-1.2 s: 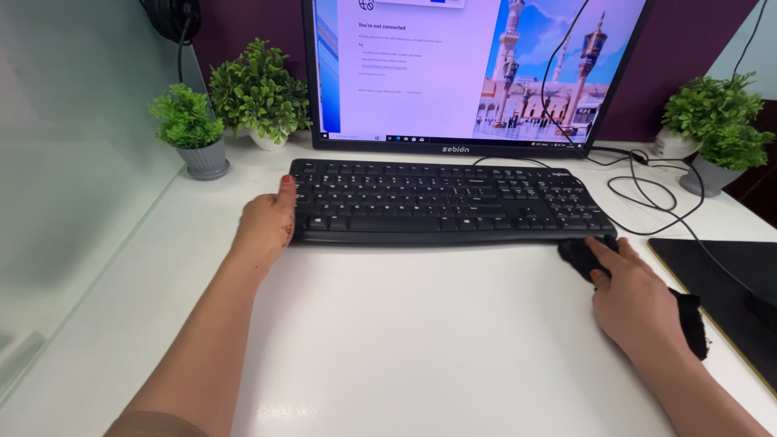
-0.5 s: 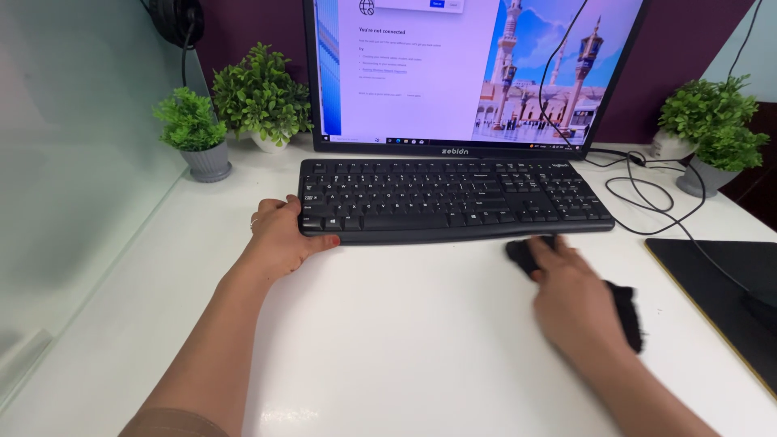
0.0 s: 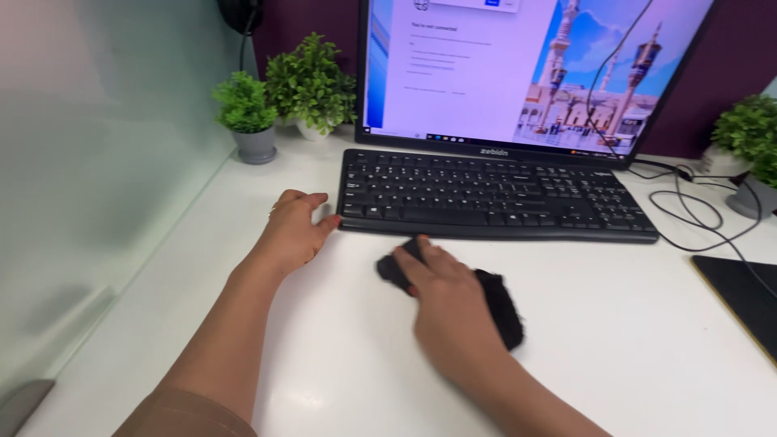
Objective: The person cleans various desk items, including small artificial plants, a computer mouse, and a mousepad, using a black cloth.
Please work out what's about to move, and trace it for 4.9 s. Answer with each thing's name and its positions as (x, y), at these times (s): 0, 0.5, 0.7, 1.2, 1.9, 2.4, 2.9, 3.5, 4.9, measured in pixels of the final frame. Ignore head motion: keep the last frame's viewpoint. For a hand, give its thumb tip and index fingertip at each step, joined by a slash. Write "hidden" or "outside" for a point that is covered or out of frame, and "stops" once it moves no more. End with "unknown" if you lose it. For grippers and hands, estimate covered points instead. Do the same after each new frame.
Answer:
black cloth: (455, 291) (370, 247) (364, 236) (343, 259) (280, 213) (270, 194) (271, 218) (323, 220) (271, 176)
left hand: (335, 222)/(320, 199) (253, 233)/(248, 208) (250, 233)/(250, 208) (231, 239)/(235, 215) (202, 223)/(191, 206) (197, 215)/(187, 197) (183, 235)/(182, 188) (225, 236)/(209, 208) (216, 201)/(192, 167)
right hand: (428, 290)/(405, 249) (343, 254)/(315, 214) (337, 238)/(314, 202) (320, 270)/(278, 240) (255, 225)/(221, 191) (243, 206)/(216, 169) (231, 228)/(198, 205) (296, 223)/(265, 198) (249, 195)/(211, 165)

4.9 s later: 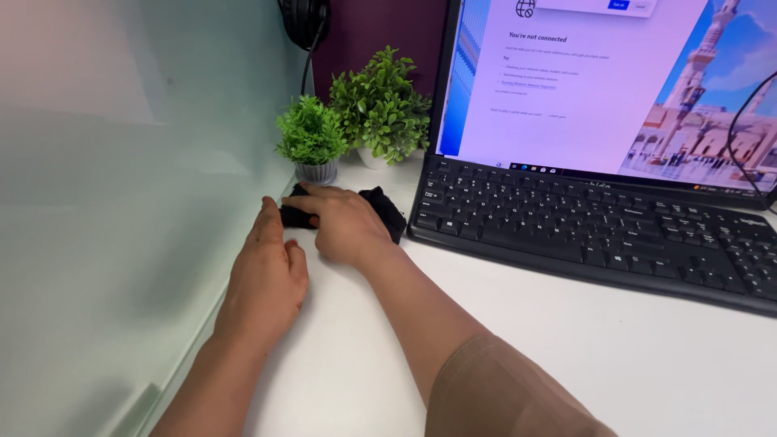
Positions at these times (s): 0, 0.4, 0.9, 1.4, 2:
black cloth: (348, 211) (359, 260) (345, 406) (388, 285) outside
left hand: (292, 244)/(268, 202) (287, 254)/(283, 229) (277, 319)/(290, 293) (288, 334)/(292, 290) (290, 329)/(293, 285)
right hand: (325, 233)/(287, 198) (279, 294)/(285, 262) outside/(247, 436) (354, 302)/(308, 275) outside

